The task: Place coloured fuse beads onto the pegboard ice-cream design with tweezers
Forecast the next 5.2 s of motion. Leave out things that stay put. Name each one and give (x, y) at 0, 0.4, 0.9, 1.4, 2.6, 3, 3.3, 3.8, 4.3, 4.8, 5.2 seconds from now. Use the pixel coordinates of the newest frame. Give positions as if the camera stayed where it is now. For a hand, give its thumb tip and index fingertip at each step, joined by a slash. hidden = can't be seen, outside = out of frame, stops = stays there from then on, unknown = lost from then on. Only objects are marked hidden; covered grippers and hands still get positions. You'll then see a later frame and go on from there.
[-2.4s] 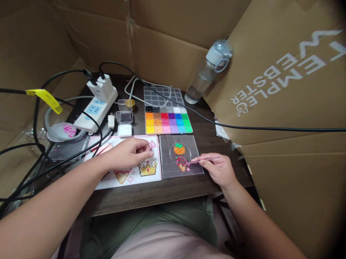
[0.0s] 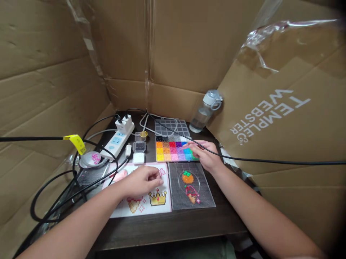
pink tweezers: (194, 145) (185, 149) (183, 152) (183, 152) (214, 189) (211, 191) (212, 192) (211, 192) (211, 192) (212, 192) (215, 186)
right hand: (189, 145)/(187, 145) (180, 149)/(177, 150) (179, 151)/(175, 153) (179, 151)/(175, 153) (213, 188)/(207, 188) (209, 189)/(205, 191) (208, 190)/(204, 192) (209, 191)/(204, 192) (209, 191)/(205, 192) (209, 191)/(205, 192) (214, 185)/(210, 185)

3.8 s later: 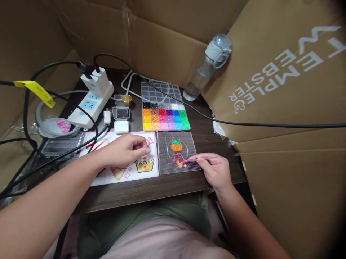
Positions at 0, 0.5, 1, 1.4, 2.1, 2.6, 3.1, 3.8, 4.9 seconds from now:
pink tweezers: (198, 158) (198, 158) (199, 159) (203, 153) (171, 118) (171, 119) (170, 119) (171, 120) (200, 154)
right hand: (196, 157)/(191, 159) (196, 157)/(192, 159) (196, 157)/(192, 159) (202, 152)/(197, 152) (166, 117)/(162, 119) (165, 117)/(161, 120) (165, 118)/(161, 120) (167, 118)/(164, 121) (199, 153)/(194, 153)

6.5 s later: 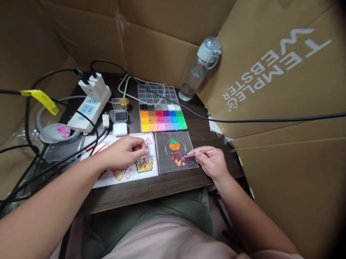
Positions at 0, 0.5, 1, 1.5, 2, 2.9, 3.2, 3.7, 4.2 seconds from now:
pink tweezers: (196, 153) (184, 120) (170, 120) (169, 121) (169, 121) (169, 121) (182, 118) (199, 155) (197, 157)
right hand: (194, 154)/(190, 154) (179, 120)/(175, 122) (165, 119)/(162, 121) (166, 119)/(161, 122) (166, 119)/(162, 122) (166, 120)/(162, 123) (176, 114)/(175, 118) (199, 154)/(195, 155) (194, 156)/(191, 157)

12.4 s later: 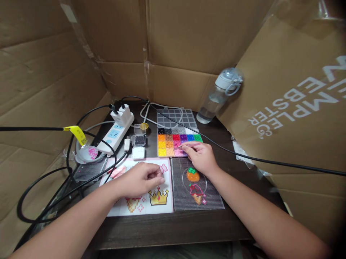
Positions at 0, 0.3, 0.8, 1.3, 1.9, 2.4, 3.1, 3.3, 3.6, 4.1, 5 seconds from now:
pink tweezers: (188, 147) (188, 147) (187, 146) (205, 150) (220, 195) stops
right hand: (183, 145)/(179, 148) (184, 145)/(180, 147) (182, 145)/(180, 148) (201, 147)/(200, 151) (217, 192)/(211, 193) stops

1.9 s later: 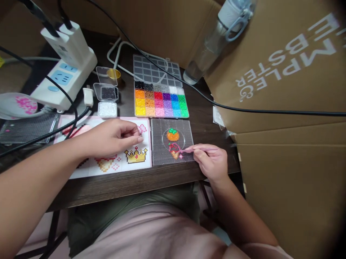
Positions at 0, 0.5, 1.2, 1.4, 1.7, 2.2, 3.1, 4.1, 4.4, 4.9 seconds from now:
pink tweezers: (196, 150) (195, 150) (195, 149) (195, 149) (194, 149) (195, 150) (194, 149) (177, 99) (167, 104) (166, 105)
right hand: (193, 148)/(188, 149) (192, 148)/(187, 150) (192, 148)/(188, 148) (192, 148)/(188, 149) (192, 148)/(188, 149) (192, 147)/(187, 149) (192, 148)/(188, 148) (169, 99)/(165, 102) (163, 101)/(159, 105) (162, 104)/(158, 107)

